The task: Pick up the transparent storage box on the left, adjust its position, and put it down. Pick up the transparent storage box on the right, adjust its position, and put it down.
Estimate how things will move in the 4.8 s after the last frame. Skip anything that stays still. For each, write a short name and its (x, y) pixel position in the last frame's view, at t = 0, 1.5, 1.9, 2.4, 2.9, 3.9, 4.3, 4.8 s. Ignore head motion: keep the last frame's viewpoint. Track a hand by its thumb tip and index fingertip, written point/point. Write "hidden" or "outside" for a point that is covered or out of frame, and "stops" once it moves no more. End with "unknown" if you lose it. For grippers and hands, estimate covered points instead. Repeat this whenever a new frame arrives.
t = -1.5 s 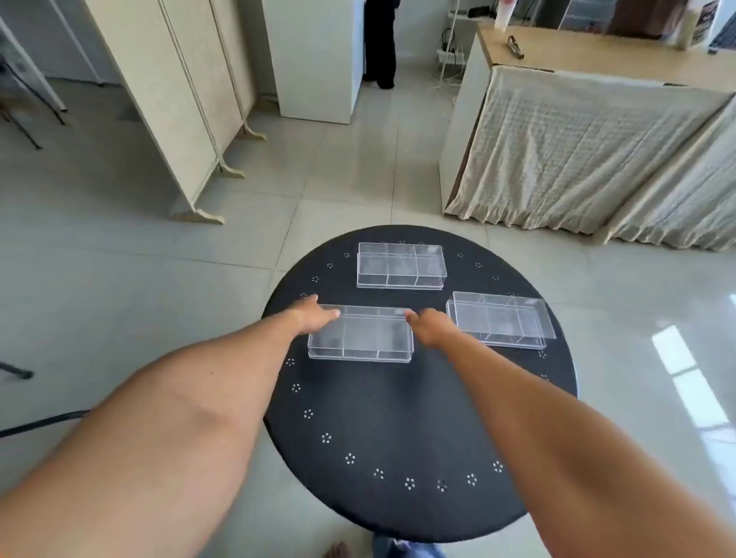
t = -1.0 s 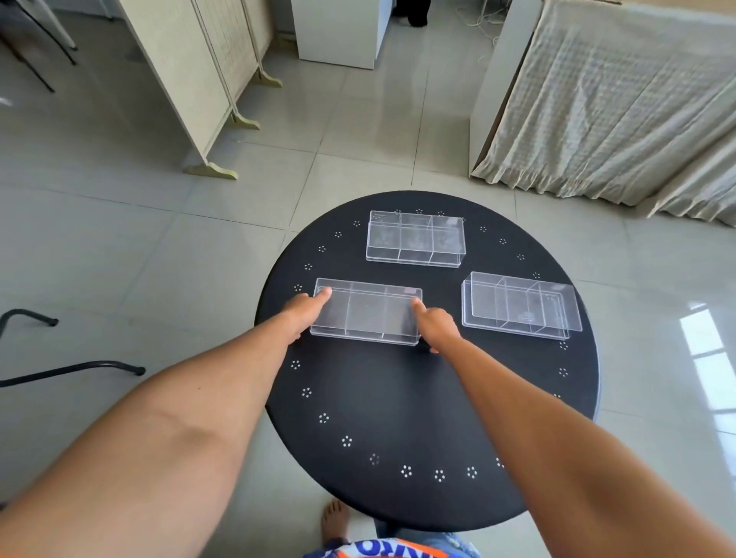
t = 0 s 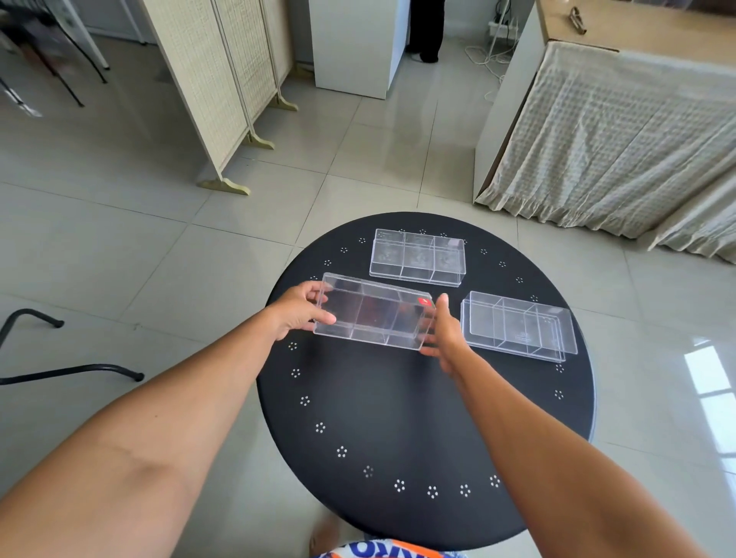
clear three-compartment storage box: (373, 312) (359, 316) (359, 319) (358, 321) (367, 319) stops
clear three-compartment storage box: (517, 326) (517, 326) (517, 326) (517, 326) (517, 326) (517, 327) (515, 326) (529, 314)
left hand: (334, 321)/(332, 291) (313, 313)/(313, 298) (311, 320)/(318, 304) (320, 314)/(308, 292) (343, 291)/(355, 278) (491, 303)/(459, 297) (504, 300)/(470, 308) (506, 318)/(497, 290)
right hand: (442, 296)/(414, 313) (409, 330)/(394, 312) (410, 338)/(395, 318) (412, 326)/(414, 325) (434, 336)/(438, 341) (570, 312)/(564, 331) (563, 309)/(558, 334) (616, 299)/(573, 315)

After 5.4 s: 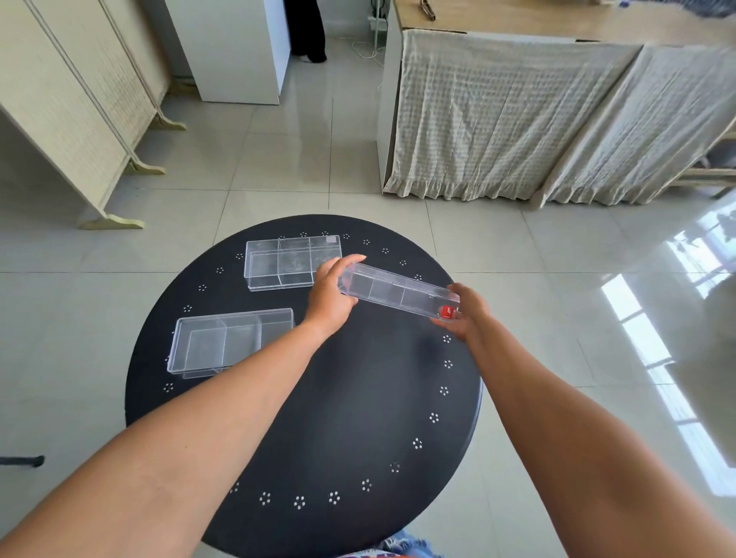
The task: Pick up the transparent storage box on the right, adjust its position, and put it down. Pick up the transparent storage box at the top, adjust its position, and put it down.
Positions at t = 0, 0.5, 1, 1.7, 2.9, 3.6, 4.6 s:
clear three-compartment storage box: (399, 292) (402, 297) (396, 309) (394, 313) (383, 313) stops
clear three-compartment storage box: (292, 262) (292, 262) (292, 262) (292, 262) (296, 261) (301, 265) (306, 241)
left hand: (350, 303)/(364, 258) (354, 287)/(348, 293) (346, 322)/(351, 305) (345, 330)/(344, 305) (251, 239)/(233, 253) (260, 238)/(254, 263) (247, 249)/(254, 210)
right hand: (442, 290)/(444, 294) (451, 296)/(448, 291) (447, 322)/(429, 303) (444, 330)/(425, 307) (342, 242)/(351, 259) (323, 234)/(337, 252) (341, 235)/(345, 238)

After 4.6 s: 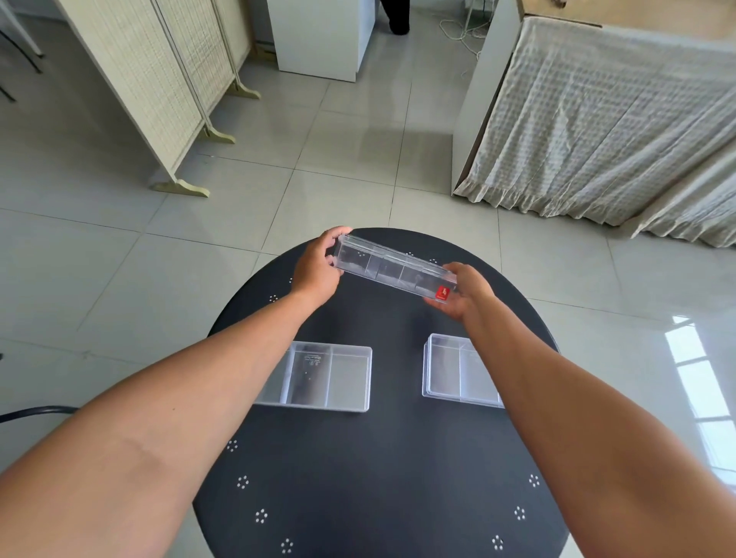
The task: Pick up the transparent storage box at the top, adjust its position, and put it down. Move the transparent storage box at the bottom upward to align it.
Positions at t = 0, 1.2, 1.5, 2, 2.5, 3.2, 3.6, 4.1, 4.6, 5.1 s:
clear three-compartment storage box: (313, 376) (313, 376) (313, 376) (313, 376) (313, 376) (307, 379) (322, 401) (369, 457) (391, 469) (388, 460)
clear three-compartment storage box: (394, 268) (384, 281) stops
left hand: (333, 273)/(349, 230) (333, 287)/(345, 270) (335, 288)/(347, 269) (320, 277)/(315, 259) (292, 321)/(292, 302) (255, 373)/(263, 363) (259, 401)/(275, 377) (296, 463)/(317, 437) (321, 477)/(335, 450) (318, 473)/(332, 437)
right hand: (439, 271)/(440, 271) (437, 303)/(417, 280) (436, 301)/(428, 282) (446, 289)/(454, 274) (414, 328)/(403, 321) (367, 387)/(350, 378) (386, 419)/(365, 398) (435, 478)/(419, 448) (460, 495)/(441, 465) (454, 486)/(438, 458)

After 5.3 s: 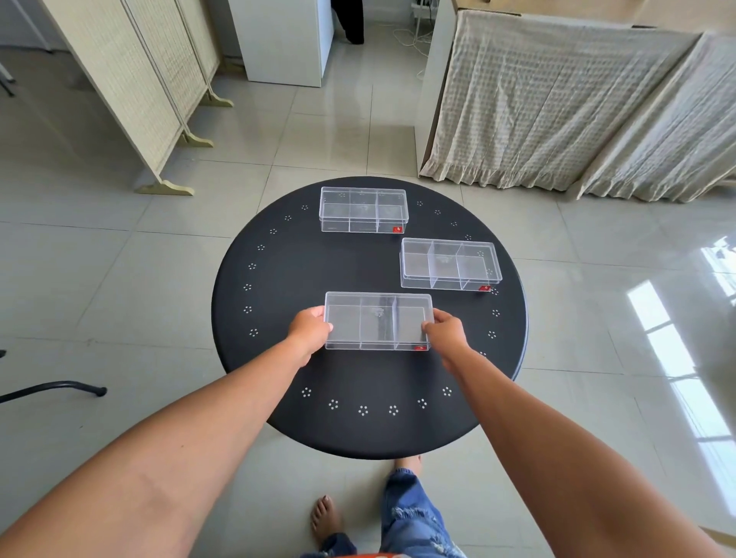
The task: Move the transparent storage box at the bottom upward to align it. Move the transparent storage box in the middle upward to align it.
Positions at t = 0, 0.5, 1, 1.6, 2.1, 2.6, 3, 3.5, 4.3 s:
clear three-compartment storage box: (450, 265) (450, 265) (450, 265) (448, 264) (431, 258) (376, 262) (373, 267) stops
left hand: (324, 329)/(333, 311) (325, 325)/(333, 306) (328, 287)/(325, 268) (407, 250)/(390, 254) (390, 245)/(389, 243) (336, 252)/(329, 248) (327, 266)/(334, 260) (325, 270)/(338, 259) (330, 260)/(338, 252)
right hand: (428, 329)/(417, 313) (427, 322)/(417, 309) (462, 297)/(461, 287) (503, 267)/(497, 264) (481, 256)/(468, 254) (427, 265)/(409, 261) (426, 266)/(423, 266) (430, 269)/(424, 272) (432, 258)/(440, 261)

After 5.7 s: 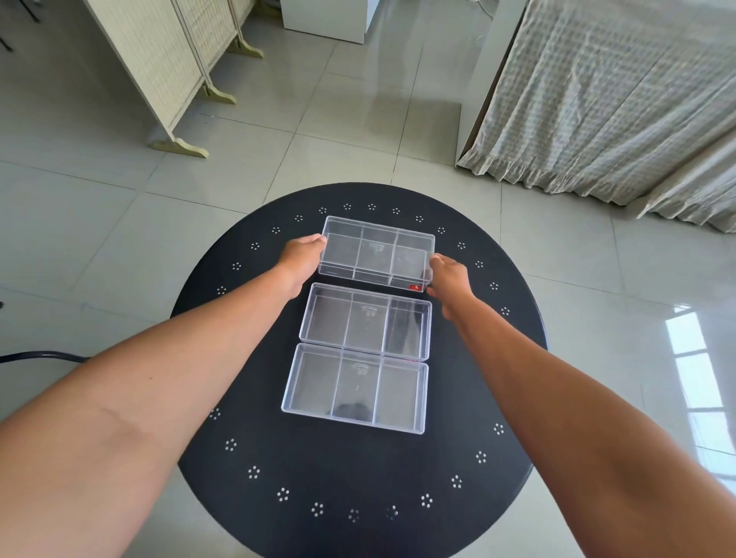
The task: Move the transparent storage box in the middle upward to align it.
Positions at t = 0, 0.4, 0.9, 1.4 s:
clear three-compartment storage box: (376, 253) (376, 264) stops
left hand: (325, 240)/(325, 238) (325, 252)/(322, 249) (322, 259)/(320, 253) (321, 256)/(308, 247)
right hand: (432, 266)/(415, 270) (435, 275)/(423, 281) (435, 284)/(442, 287) (435, 275)/(426, 283)

